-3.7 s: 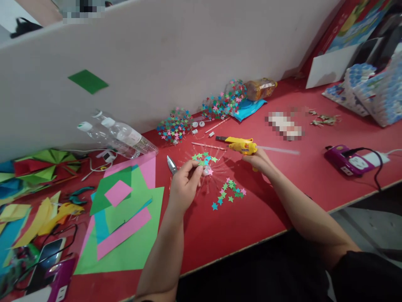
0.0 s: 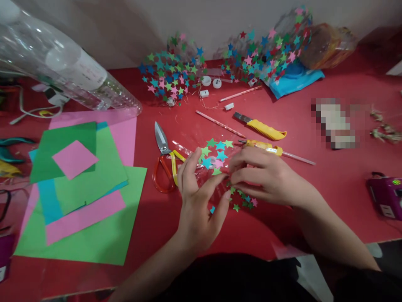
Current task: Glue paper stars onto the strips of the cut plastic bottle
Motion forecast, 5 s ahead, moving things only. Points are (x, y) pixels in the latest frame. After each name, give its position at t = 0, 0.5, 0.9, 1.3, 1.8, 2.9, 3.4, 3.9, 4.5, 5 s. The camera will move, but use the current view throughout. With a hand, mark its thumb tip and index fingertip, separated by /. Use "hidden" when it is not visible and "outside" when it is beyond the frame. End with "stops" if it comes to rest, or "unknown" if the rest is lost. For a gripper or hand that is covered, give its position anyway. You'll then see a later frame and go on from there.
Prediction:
left hand: (223, 189)/(228, 175) (221, 190)/(228, 179) (219, 189)/(227, 180) (219, 189)/(226, 180) (218, 186)/(223, 180) (217, 167)/(214, 171) (216, 167)/(212, 172) (216, 168)/(212, 171) (224, 170)/(216, 174) (223, 171)/(218, 173)
right hand: (235, 184)/(234, 188) (236, 182)/(235, 188) (236, 181)/(233, 185) (235, 179)/(233, 184) (230, 180)/(228, 183) (238, 168)/(238, 172) (252, 168)/(251, 172) (255, 173)/(254, 176) (248, 174)/(249, 177) (238, 175)/(236, 173)

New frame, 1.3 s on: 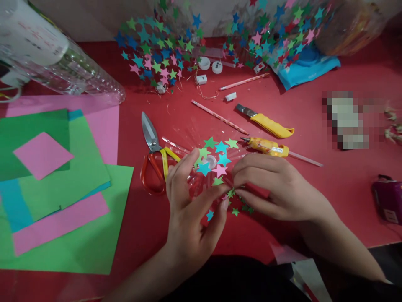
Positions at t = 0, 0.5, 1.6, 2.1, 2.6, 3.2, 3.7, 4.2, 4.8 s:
cut plastic bottle with star-tipped strips: (211, 161) (209, 167) (225, 186) (232, 200) (235, 204) (236, 201) (232, 197) (227, 189) (227, 189)
left hand: (218, 198)/(227, 189) (217, 195)/(223, 189) (217, 173)/(213, 176) (215, 173)/(211, 178) (215, 176)/(211, 176) (225, 177)/(215, 181) (224, 180)/(217, 179) (224, 183)/(222, 179) (223, 179)/(221, 177)
right hand: (239, 190)/(237, 195) (232, 190)/(230, 193) (244, 177)/(243, 181) (263, 180)/(260, 183) (268, 189)/(265, 189) (257, 187)/(258, 189) (244, 186)/(240, 182) (231, 178)/(227, 176) (231, 177)/(228, 177)

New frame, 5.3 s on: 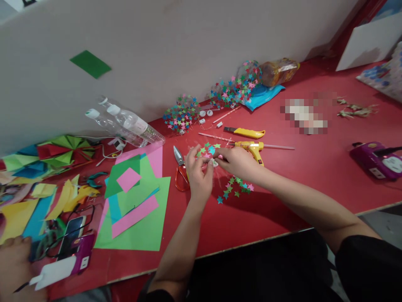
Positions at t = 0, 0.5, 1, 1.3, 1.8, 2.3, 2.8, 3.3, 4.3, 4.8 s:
left hand: (212, 160)/(212, 164) (214, 160)/(212, 156) (213, 160)/(213, 162) (212, 159)/(214, 158) (201, 159)/(198, 159) (199, 160)/(197, 161) (205, 164)/(206, 164) (210, 165)/(211, 165) (181, 164)/(183, 165) (194, 164)/(196, 164)
right hand: (218, 159)/(216, 161) (218, 157)/(218, 160) (218, 158)/(216, 159) (219, 156)/(217, 158) (220, 160)/(216, 159) (215, 160)/(220, 163) (212, 162)/(212, 162) (214, 165)/(216, 167) (233, 137)/(236, 145) (234, 149)/(231, 147)

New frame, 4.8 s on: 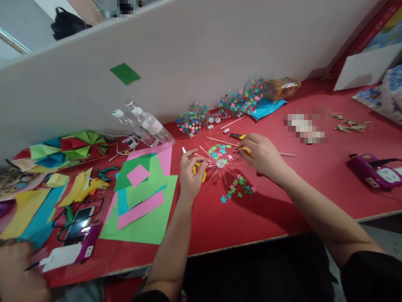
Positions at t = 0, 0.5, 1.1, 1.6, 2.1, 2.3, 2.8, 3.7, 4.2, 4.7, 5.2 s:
cut plastic bottle with star-tipped strips: (220, 163) (218, 162) (219, 161) (221, 162) (221, 162) (220, 163) (218, 164) (218, 164) (221, 163) (219, 163) (211, 166)
left hand: (204, 161)/(205, 161) (209, 162)/(215, 154) (210, 161)/(213, 152) (201, 160)/(202, 152) (202, 161)/(202, 156) (203, 165)/(202, 160) (207, 172)/(205, 167) (221, 175)/(214, 166) (227, 165)/(220, 161) unknown
right hand: (240, 150)/(237, 149) (220, 174)/(215, 160) (220, 178)/(215, 167) (243, 152)/(240, 147) (236, 169)/(235, 167) (238, 162)/(238, 165) (243, 152)/(238, 152) (227, 176)/(226, 171) (232, 168)/(229, 170) (230, 172)/(230, 174) (224, 175)/(225, 179)

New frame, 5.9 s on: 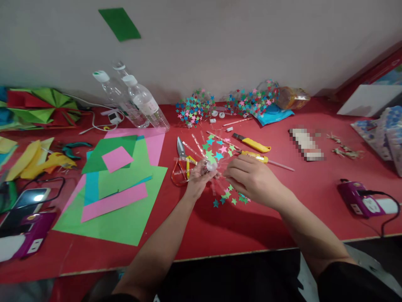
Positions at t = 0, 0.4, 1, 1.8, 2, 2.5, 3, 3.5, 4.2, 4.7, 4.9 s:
right hand: (228, 175)/(225, 179) (228, 171)/(229, 176) (219, 174)/(216, 175) (218, 171)/(218, 175) (218, 171)/(220, 176) (217, 172)/(218, 175) (217, 174)/(219, 179) (215, 174)/(216, 176) (226, 176)/(218, 174) (222, 175)/(214, 174) (223, 174)/(215, 173)

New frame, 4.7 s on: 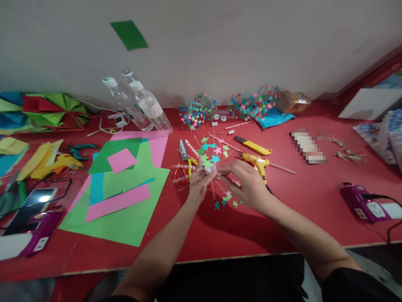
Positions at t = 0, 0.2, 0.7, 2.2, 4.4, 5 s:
right hand: (223, 176)/(216, 175) (224, 175)/(217, 174) (226, 173)/(218, 169) (228, 173)/(222, 170) (220, 181)/(215, 185) (221, 177)/(220, 179)

